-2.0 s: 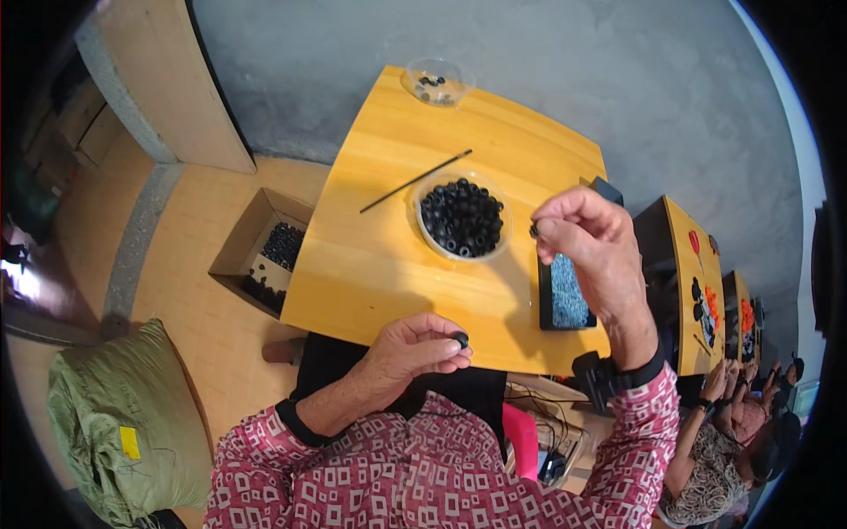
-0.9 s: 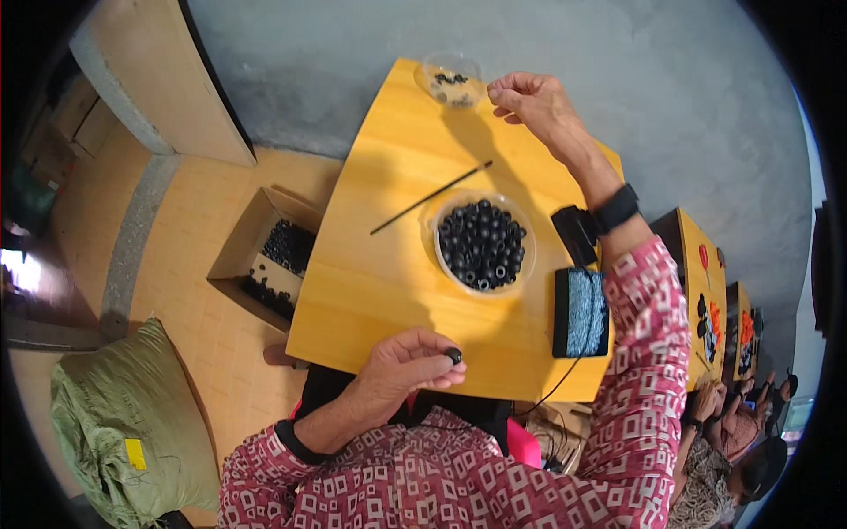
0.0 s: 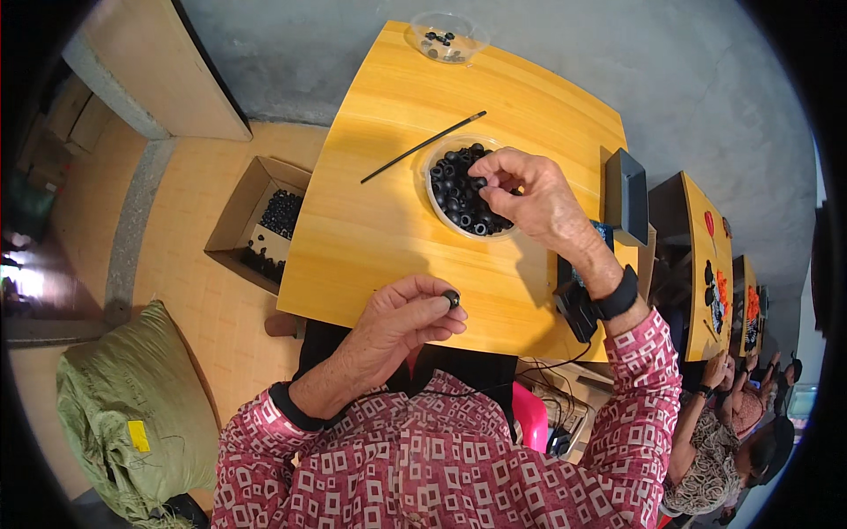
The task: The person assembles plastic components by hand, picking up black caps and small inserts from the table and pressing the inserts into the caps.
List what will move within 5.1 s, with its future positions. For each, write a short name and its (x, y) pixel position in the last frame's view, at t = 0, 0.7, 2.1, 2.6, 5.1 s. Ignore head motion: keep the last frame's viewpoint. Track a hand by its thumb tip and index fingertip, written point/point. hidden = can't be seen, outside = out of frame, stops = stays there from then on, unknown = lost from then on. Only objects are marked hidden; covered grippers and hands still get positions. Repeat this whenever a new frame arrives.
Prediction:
black round plastic cap: (451, 299) (465, 298) (441, 307) (448, 319) (432, 295)
small black plastic piece: (479, 183) (523, 171) hidden hidden hidden
left hand: (440, 298)/(451, 294) (455, 296)/(464, 292) (429, 306)/(440, 301) (435, 317)/(447, 312) (421, 292)/(432, 292)
right hand: (489, 195)/(482, 180) (526, 182)/(525, 172) (492, 162)/(487, 156) (501, 179)/(492, 167) (482, 170)/(484, 163)

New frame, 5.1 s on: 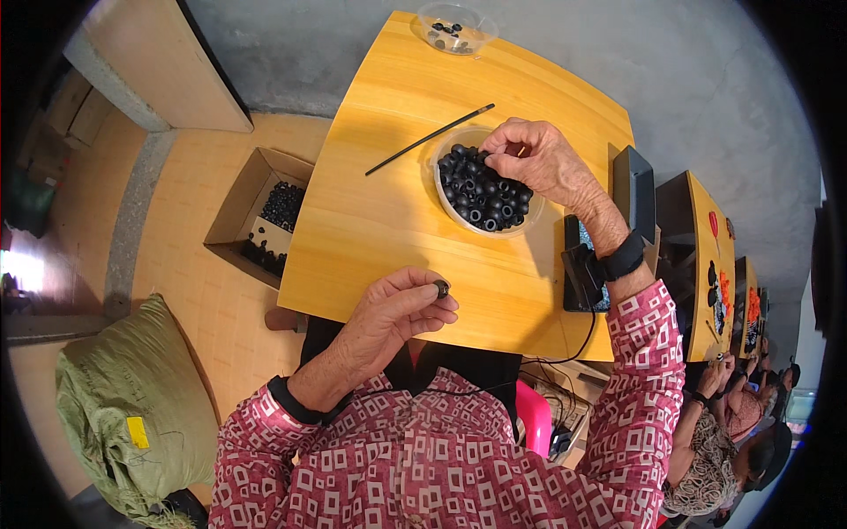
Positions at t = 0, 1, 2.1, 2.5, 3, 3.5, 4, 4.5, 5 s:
black round plastic cap: (441, 288) (471, 289) (511, 324) (508, 328) (502, 333) (496, 340) (493, 339) (498, 335) (498, 333)
small black plastic insert: (483, 156) (472, 311) (524, 328) (524, 330) (514, 334) (506, 339) (503, 340) (517, 334) (507, 335)
left hand: (429, 285)/(440, 285) (463, 297)/(470, 290) (504, 328)/(510, 317) (502, 331)/(509, 321) (493, 333)/(503, 327) (487, 341)/(498, 336) (485, 339)/(494, 334) (489, 336)/(498, 330) (490, 333)/(499, 328)
right hand: (492, 161)/(494, 155) (479, 321)/(480, 306) (523, 334)/(531, 324) (525, 336)/(531, 328) (514, 340)/(520, 330) (507, 347)/(512, 334) (507, 345)/(510, 338) (516, 342)/(521, 335) (511, 340)/(513, 333)

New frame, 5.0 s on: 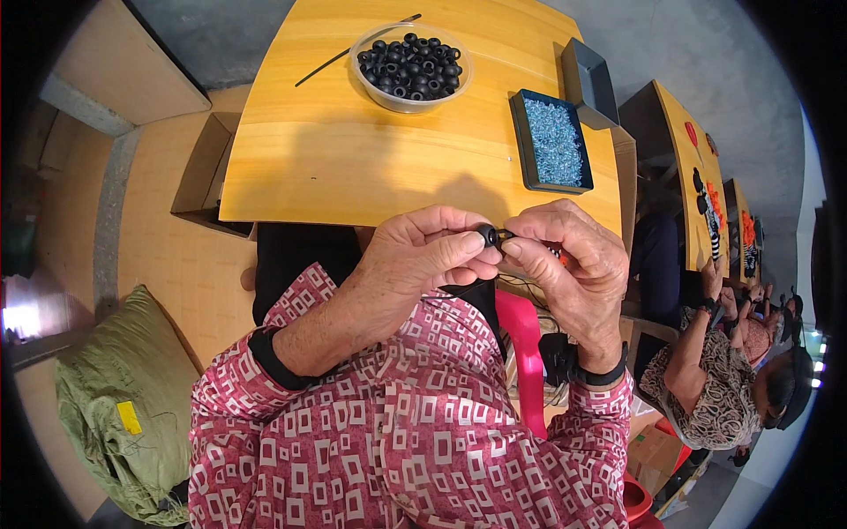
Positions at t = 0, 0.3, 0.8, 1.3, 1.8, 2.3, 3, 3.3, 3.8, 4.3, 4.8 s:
black round plastic cap: (486, 235) (482, 236) (471, 253) (467, 246) (465, 262) (451, 250) (454, 253) (464, 255) (467, 261) (466, 258) (460, 262)
small black plastic insert: (504, 237) (496, 237) (480, 256) (477, 249) (473, 265) (454, 250) (457, 252) (469, 255) (471, 261) (471, 256) (466, 255)
left hand: (471, 236)/(486, 227) (469, 239)/(481, 227) (463, 258)/(473, 245) (463, 254)/(473, 243) (463, 268)/(471, 257) (438, 254)/(453, 250) (441, 248)/(456, 247) (447, 255)/(461, 248) (459, 249)/(467, 242) (457, 248)/(467, 240) (449, 251)/(461, 242)
right hand: (513, 247)/(516, 232) (506, 249)/(508, 234) (489, 267)/(491, 255) (481, 261)/(487, 247) (481, 277)/(484, 265) (451, 266)/(460, 235) (452, 268)/(463, 237) (463, 266)/(475, 241) (461, 271)/(472, 245) (459, 271)/(474, 234) (454, 269)/(473, 237)

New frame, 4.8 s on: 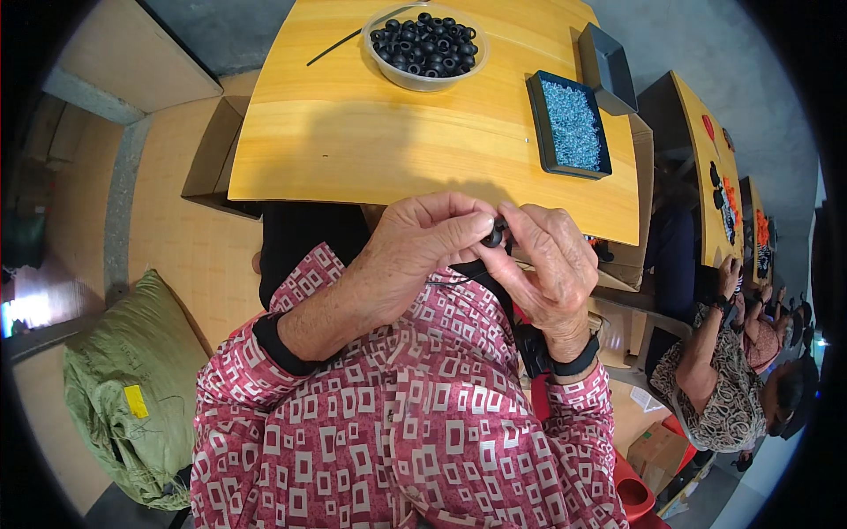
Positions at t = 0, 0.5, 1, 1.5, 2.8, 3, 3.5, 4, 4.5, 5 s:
black round plastic cap: (492, 235) (486, 252) (495, 250) (504, 251) (487, 233) (486, 238) (489, 243) (483, 248) stops
small black plastic insert: (499, 227) (491, 249) (501, 246) (507, 251) (489, 233) (489, 237) (497, 242) (487, 248) stops
left hand: (481, 222)/(493, 213) (478, 241)/(490, 235) (481, 244)/(488, 236) (496, 258)/(504, 238) (467, 225)/(476, 215) (471, 233)/(479, 223) (484, 250)/(490, 232) (477, 259)/(483, 241) (463, 244)/(469, 234) (466, 241)/(473, 235)
right hand: (484, 243)/(508, 207) (480, 261)/(500, 224) (514, 256)/(507, 230) (521, 265)/(517, 240) (488, 245)/(501, 219) (484, 247)/(496, 221) (508, 250)/(507, 231) (498, 262)/(498, 239) (474, 259)/(484, 232) (473, 259)/(485, 225)

